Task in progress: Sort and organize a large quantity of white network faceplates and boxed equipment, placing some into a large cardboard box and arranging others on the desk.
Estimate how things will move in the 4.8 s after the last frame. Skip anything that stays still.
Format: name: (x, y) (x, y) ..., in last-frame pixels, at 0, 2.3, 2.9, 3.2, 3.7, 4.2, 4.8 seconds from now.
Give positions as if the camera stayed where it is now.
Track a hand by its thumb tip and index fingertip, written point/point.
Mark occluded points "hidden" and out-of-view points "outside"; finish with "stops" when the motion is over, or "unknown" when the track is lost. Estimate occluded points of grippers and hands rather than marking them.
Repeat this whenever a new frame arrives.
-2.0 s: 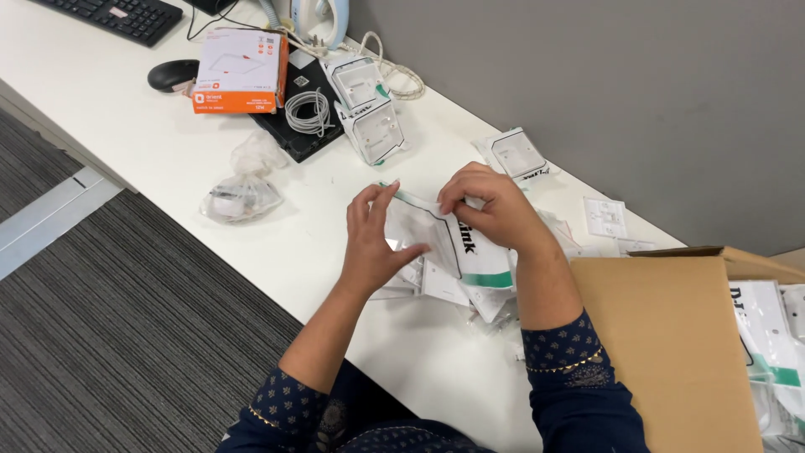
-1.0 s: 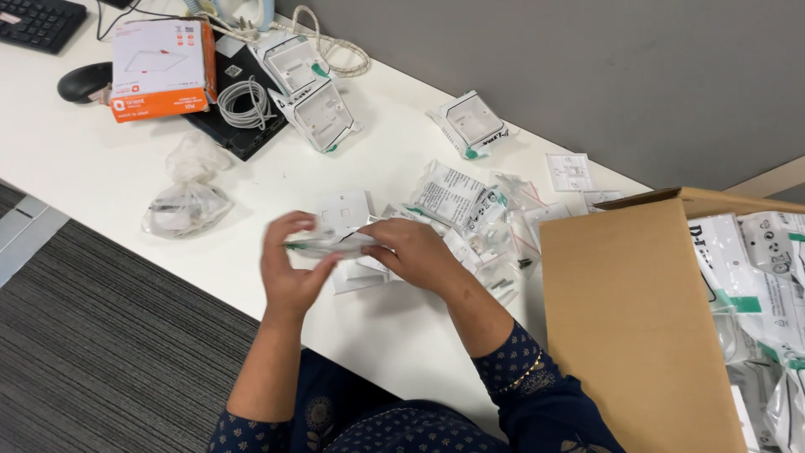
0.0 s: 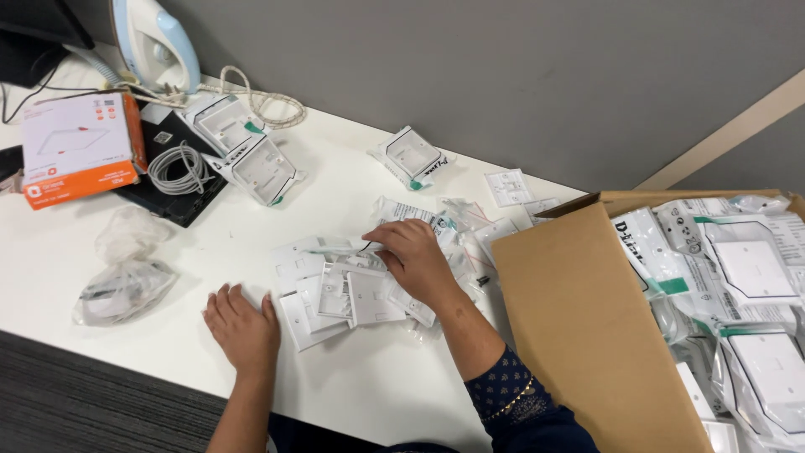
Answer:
D-Link bagged back box: (342, 252) outside (724, 275) (675, 301) (681, 314) stops
right hand: (382, 253)/(369, 239) outside outside (724, 307)/(763, 271) outside outside (767, 422)/(788, 393)

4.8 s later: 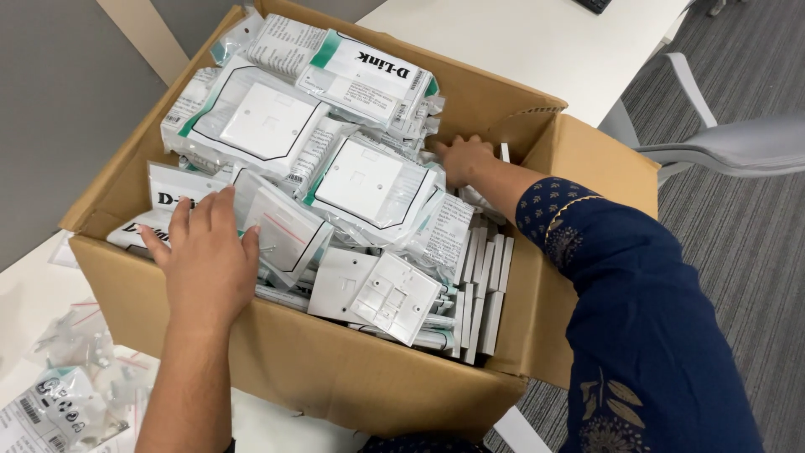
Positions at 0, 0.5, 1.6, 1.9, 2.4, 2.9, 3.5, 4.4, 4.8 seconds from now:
stack of white faceplates: hidden hidden hidden hidden hidden hidden (496, 199) (530, 156) (350, 277)
right hand: (440, 182)/(433, 145) (440, 197)/(419, 166) (495, 185)/(505, 181) (490, 175)/(487, 167) (425, 192)/(421, 168) (448, 205)/(437, 173) (483, 198)/(489, 181) (515, 150)/(504, 107) (343, 283)/(316, 252)

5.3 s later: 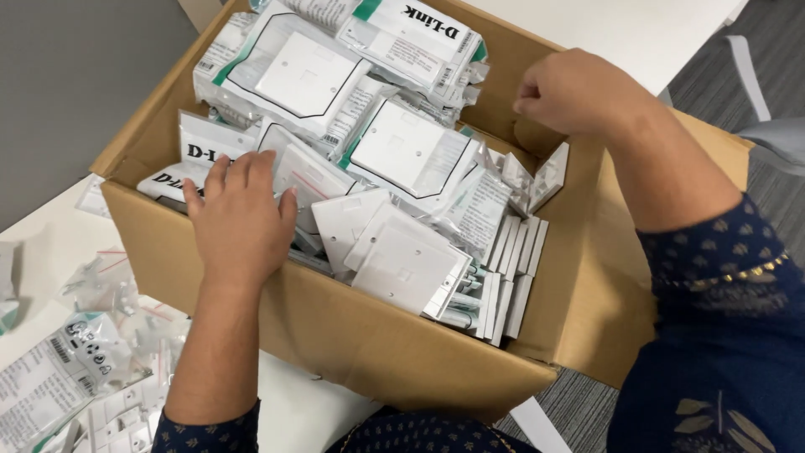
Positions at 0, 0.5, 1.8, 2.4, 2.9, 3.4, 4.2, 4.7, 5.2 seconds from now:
bunch of white faceplates: hidden hidden hidden hidden hidden (529, 196) (362, 145) (306, 156) (297, 175)
white faceplate with keystone jack: hidden hidden hidden hidden hidden hidden hidden (332, 131) (351, 222)
left hand: (290, 195)/(268, 156) (288, 197)/(266, 158) (288, 200)/(265, 162) (292, 197)/(270, 161) (293, 196)/(272, 160) (299, 195)/(276, 160) (266, 189)/(227, 139) (267, 180)/(250, 155) (263, 190)/(253, 151)
right hand: (515, 110)/(528, 112) (471, 175)/(464, 163) (514, 198)/(509, 174) (515, 190)/(532, 177) (507, 193)/(528, 180) (502, 188)/(521, 176) (380, 89)/(373, 54) (347, 80)/(343, 80) (420, 109)/(409, 110)

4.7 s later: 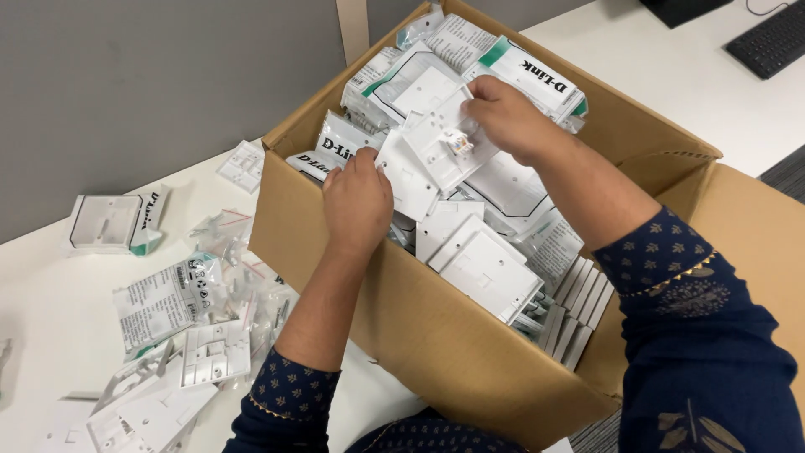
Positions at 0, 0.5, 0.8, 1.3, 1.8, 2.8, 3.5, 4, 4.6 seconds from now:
D-Link bagged back box with printed text: (166, 302) (166, 302) (166, 302) (166, 302) (166, 302) (193, 297) (162, 268) (402, 242) (621, 170)
bunch of white faceplates: (425, 157) (407, 169) stops
white faceplate with keystone jack: (453, 141) (463, 217) stops
white faceplate: hidden hidden hidden hidden (597, 111) (377, 155) stops
left hand: (380, 174)/(372, 151) (374, 181)/(376, 149) (375, 187)/(374, 153) (381, 189)/(378, 155) (392, 190)/(391, 160) (241, 285)/(177, 272) (152, 280)/(156, 285) (346, 237)/(350, 223) (465, 216)/(461, 174)
right hand: (465, 107)/(460, 107) (523, 140)/(511, 140) (594, 196)/(598, 193) (556, 214)/(561, 210) (606, 108)/(626, 67) (358, 221)/(341, 174) (382, 268)/(352, 229) (501, 246)/(479, 145) (644, 158)/(658, 152)

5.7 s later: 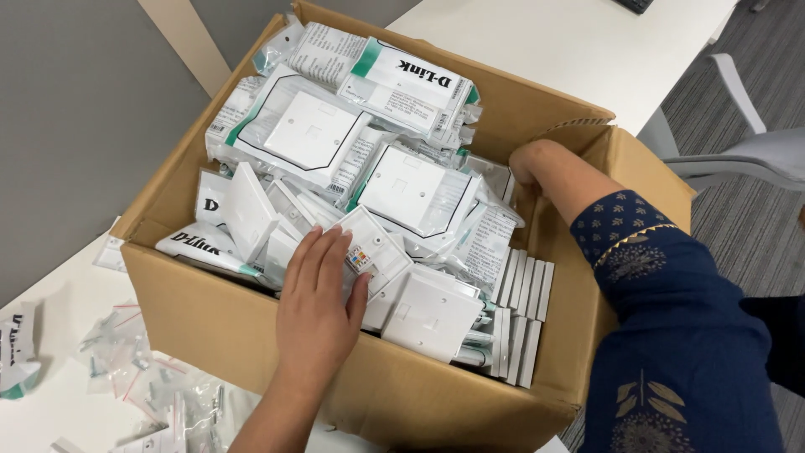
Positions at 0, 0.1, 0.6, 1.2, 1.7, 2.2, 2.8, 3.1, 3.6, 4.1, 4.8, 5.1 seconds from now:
D-Link bagged back box: (18, 350) (18, 350) (18, 350) (18, 350) (18, 350) outside outside outside (548, 124) (487, 158) (491, 165) (493, 167)
left hand: (363, 272)/(344, 233) (363, 272)/(341, 233) (371, 295)/(322, 237) outside outside outside outside outside (392, 398)/(364, 339) (400, 383)/(369, 348) (404, 384)/(376, 343) (405, 385)/(377, 344)
right hand: (518, 164)/(519, 165) (515, 172)/(517, 175) (491, 137)/(502, 145) outside (96, 418)/(61, 413) (35, 404)/(29, 401) outside outside (570, 117)/(601, 58) (505, 146)/(540, 127) (517, 166)/(516, 157) (497, 167)/(517, 135)

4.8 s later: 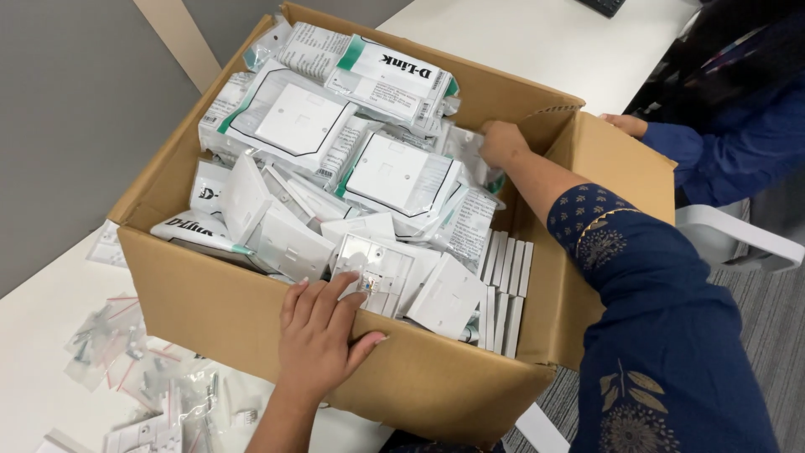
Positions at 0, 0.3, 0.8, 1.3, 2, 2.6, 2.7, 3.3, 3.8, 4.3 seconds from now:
white faceplate with keystone jack: (372, 274) (372, 274) (372, 274) (372, 274) (372, 274) (372, 274) (373, 285) (396, 274) (377, 260) (525, 138)
white faceplate: (448, 296) (448, 296) (448, 296) (523, 217) (521, 210) (525, 219) stops
left hand: (384, 330)/(359, 295) (385, 331)/(359, 295) (388, 329)/(362, 294) (389, 328)/(361, 296) (386, 332)/(359, 298) (380, 324)/(355, 283) (370, 292)/(349, 252) (411, 276)/(398, 244) (357, 226)/(350, 224) (374, 236)/(365, 220)
right hand: (492, 154)/(491, 146) (472, 154)/(490, 124) (474, 212)/(467, 207) (533, 214)/(528, 195) (518, 176)/(519, 174) (489, 173)/(502, 181) (495, 171)/(507, 185) (500, 182)/(485, 176) (443, 180)/(435, 174) (540, 123)/(519, 116)

